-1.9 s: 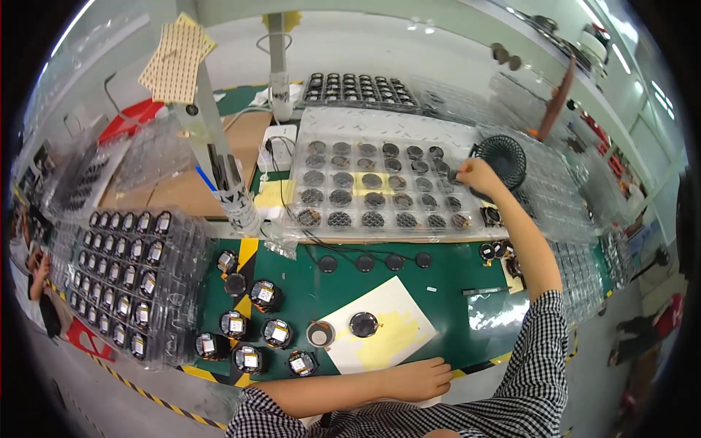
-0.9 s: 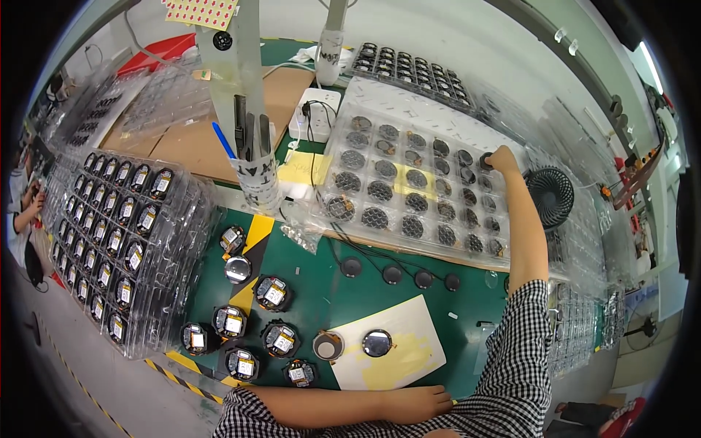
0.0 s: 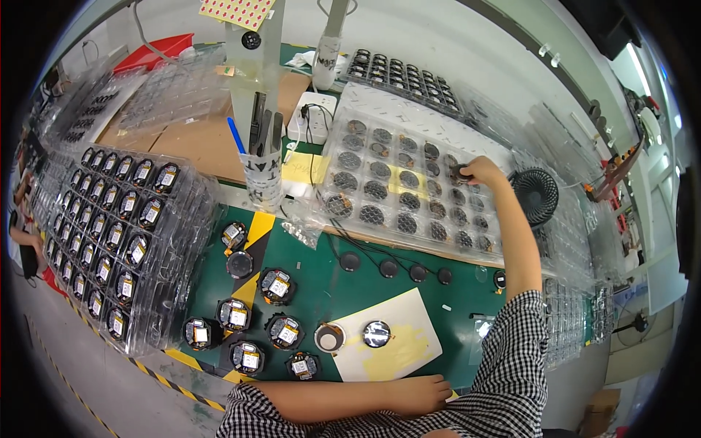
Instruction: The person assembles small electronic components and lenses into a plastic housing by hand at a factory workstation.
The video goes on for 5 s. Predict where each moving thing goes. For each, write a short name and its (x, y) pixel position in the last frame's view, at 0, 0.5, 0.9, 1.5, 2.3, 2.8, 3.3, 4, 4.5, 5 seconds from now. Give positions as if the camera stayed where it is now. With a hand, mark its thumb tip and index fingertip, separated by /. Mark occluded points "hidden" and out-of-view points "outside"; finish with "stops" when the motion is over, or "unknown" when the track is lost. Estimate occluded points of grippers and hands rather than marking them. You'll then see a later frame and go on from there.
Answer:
stack of round displays: (462, 173) (455, 155) (435, 163) (433, 144) (462, 224) (436, 347) (427, 353) (464, 313) (329, 340) (346, 316)
round display with pale centre: (329, 337) (329, 337) (329, 337) (329, 337) (329, 337) (329, 337) (329, 337) (329, 337) (330, 343) (345, 319)
left hand: (430, 410)/(431, 404) (430, 409)/(432, 402) (432, 408)/(431, 401) (430, 404)/(439, 398) (448, 384)/(458, 378) (428, 325)/(446, 327) (431, 343)/(425, 312) (440, 351)/(436, 314) (446, 384)/(454, 384) (445, 386)/(452, 387)
right hand: (459, 167)/(465, 174) (453, 155)/(459, 162) (432, 160)/(439, 164) (427, 139)/(437, 148) (462, 231)/(466, 206) (436, 363)/(427, 359) (420, 369)/(425, 337) (453, 329)/(455, 296) (339, 353)/(317, 331) (354, 333)/(336, 300)

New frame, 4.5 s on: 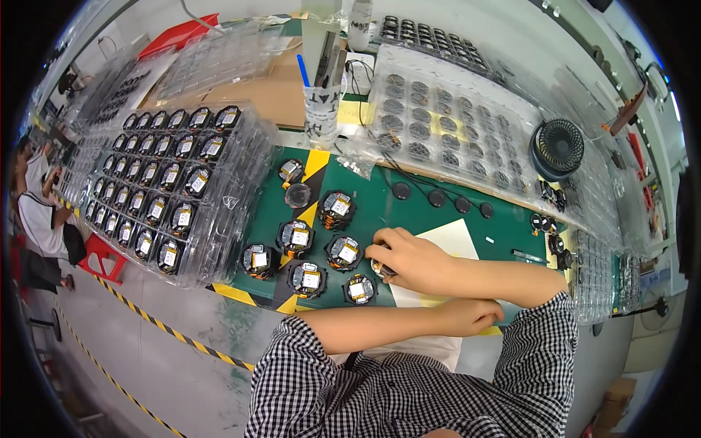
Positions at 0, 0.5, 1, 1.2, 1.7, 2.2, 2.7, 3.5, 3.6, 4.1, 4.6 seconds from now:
round black display with orange flex cable: (427, 259) (428, 259) (429, 259) (443, 258) (400, 240) (441, 229) (474, 220) (468, 232) (468, 232) (491, 236) (498, 250)
black round housing with battery: (359, 289) (359, 289) (359, 289) (359, 289) (359, 289) (359, 289) (359, 289) (367, 297) (371, 299) (483, 238) (480, 239)
stack of round displays: (382, 265) (398, 240) stops
round display with pale centre: (382, 269) (397, 244) hidden hidden hidden hidden hidden hidden hidden hidden hidden
left hand: (490, 317)/(497, 318) (490, 319)/(495, 321) (485, 323)/(493, 323) (484, 323)/(491, 323) (485, 323)/(491, 324) (482, 322)/(490, 323) (464, 348)/(487, 334) (366, 310)/(357, 297) (371, 311)/(363, 295) (484, 257)/(481, 218) (472, 244)/(468, 218)
right hand: (390, 281)/(370, 257) (404, 260)/(388, 227) (429, 272)/(434, 247) (439, 268)/(442, 250) (423, 259)/(411, 250) (448, 253)/(442, 239) (474, 221)/(473, 212) (466, 224)/(460, 215) (468, 224)/(463, 215) (494, 229)/(488, 216) (498, 241)/(493, 234)

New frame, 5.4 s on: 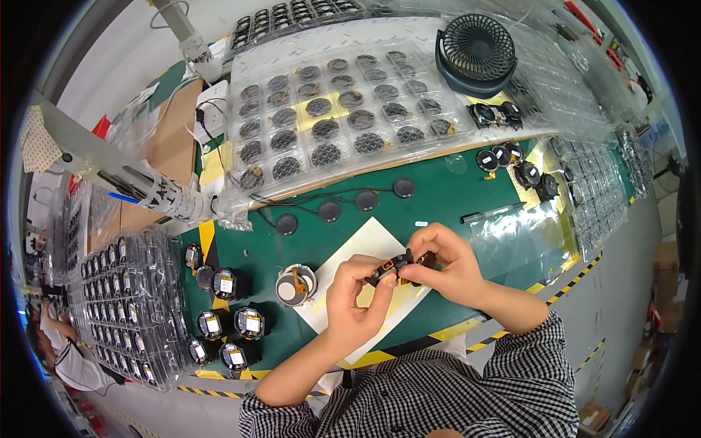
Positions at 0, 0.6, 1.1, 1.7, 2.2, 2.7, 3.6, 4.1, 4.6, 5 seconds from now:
round black display with orange flex cable: (425, 261) (427, 261) (428, 261) (431, 259) (431, 259) (433, 259) (431, 262) (416, 267) (409, 275) (394, 253)
black round housing with battery: (391, 268) (392, 270) (392, 270) (395, 269) (393, 269) (398, 271) (393, 268) (379, 255) (378, 251) (387, 249)
left hand: (391, 278)/(377, 271) (393, 279)/(381, 272) (393, 278)/(381, 271) (390, 278)/(383, 270) (392, 277)/(381, 269) (391, 280)/(385, 270) (394, 279)/(381, 270) (379, 262)/(365, 256) (382, 260)/(378, 239) (390, 266)/(375, 235)
right hand: (403, 272)/(411, 253) (403, 275)/(402, 258) (402, 276)/(402, 256) (404, 275)/(403, 255) (402, 276)/(402, 256) (407, 275)/(404, 258) (407, 272)/(410, 262) (407, 261)/(401, 252) (415, 260)/(402, 258) (403, 259)/(402, 248)

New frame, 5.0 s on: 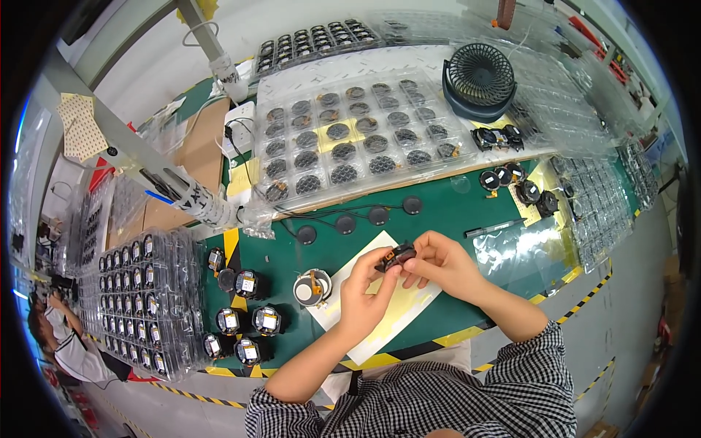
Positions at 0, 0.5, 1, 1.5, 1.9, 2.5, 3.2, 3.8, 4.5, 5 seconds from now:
round black display with orange flex cable: (401, 260) (406, 270) (410, 273) (408, 262) (416, 205) stops
black round housing with battery: (394, 256) (401, 273) (408, 277) (406, 266) (416, 207) stops
black round housing with battery: (246, 284) (246, 284) (246, 284) (246, 284) (246, 284) (246, 284) (265, 297) (354, 243) (378, 269) (392, 270)
round black display with orange flex cable: hidden hidden hidden hidden hidden (302, 298) (306, 294) (394, 251) (400, 287) (398, 291)
left hand: (397, 273)/(385, 244) (400, 280)/(391, 260) (396, 282)/(399, 265) (402, 270)/(377, 230) (418, 284)/(412, 249) (309, 320)/(264, 302) (282, 317)/(244, 293) (353, 248)/(344, 216) (379, 278)/(369, 255) (385, 284)/(380, 265)
right hand: (409, 266)/(408, 258) (412, 277)/(404, 253) (414, 283)/(409, 261) (411, 276)/(401, 244) (408, 215)/(414, 188) (336, 288)/(331, 256) (314, 295)/(314, 270) (403, 233)/(388, 230) (398, 274)/(403, 263) (396, 275)/(406, 269)

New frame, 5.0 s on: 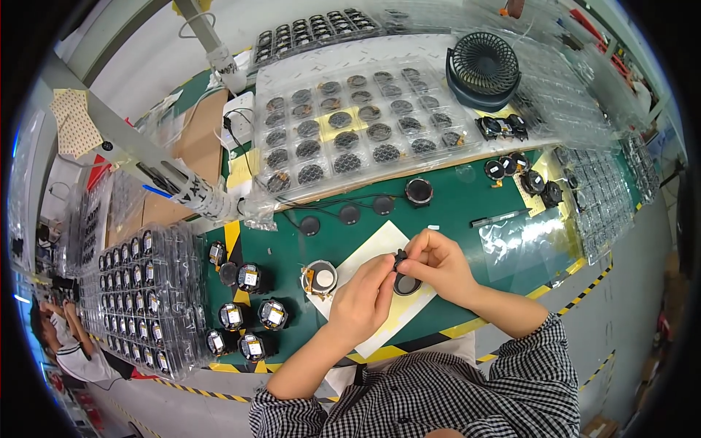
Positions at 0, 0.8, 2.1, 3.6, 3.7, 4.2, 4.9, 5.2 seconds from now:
black round housing with battery: (399, 261) (394, 259) (407, 281) (370, 320) (370, 320) (370, 320) (395, 319) (395, 323)
round black display with orange flex cable: (406, 283) (403, 278) (410, 275) (371, 240) (376, 247) (382, 266) (406, 304) (403, 304)
left hand: (392, 276)/(388, 256) (384, 272)/(378, 249) (402, 287)/(401, 267) (347, 283)/(334, 258) (333, 301)/(321, 280) (366, 331)/(349, 305) (393, 294)/(399, 270) (386, 296)/(395, 272)
right hand: (403, 266)/(413, 260) (403, 269)/(397, 252) (407, 288)/(416, 267) (370, 254)/(370, 219) (373, 264)/(381, 228) (380, 282)/(380, 244) (409, 312)/(402, 268) (404, 315)/(402, 274)

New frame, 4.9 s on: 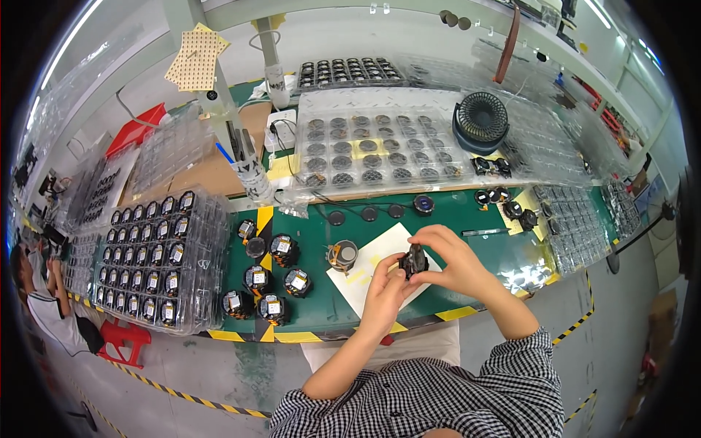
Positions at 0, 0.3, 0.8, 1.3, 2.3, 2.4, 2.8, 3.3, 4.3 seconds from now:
black round housing with battery: (412, 264) (411, 268) (400, 264) (407, 268) (416, 288) (415, 288) (413, 284) (397, 271) (402, 243)
round black display with orange flex cable: (418, 258) (413, 265) (407, 261) (416, 264) (411, 281) (411, 283) (413, 280) (416, 281) (406, 240)
left hand: (401, 270)/(406, 256) (396, 270)/(403, 256) (392, 278)/(394, 249) (401, 275)/(409, 256) (406, 280)/(416, 267) (396, 276)/(417, 268) (393, 275)/(413, 267) (385, 281)/(386, 255) (397, 291)/(380, 261)
right hand: (414, 282)/(412, 243) (409, 286)/(411, 249) (402, 278)/(409, 245) (417, 278)/(405, 240) (413, 278)/(398, 263) (411, 282)/(401, 273) (418, 285)/(415, 273) (418, 285)/(424, 276) (411, 245)/(410, 225)

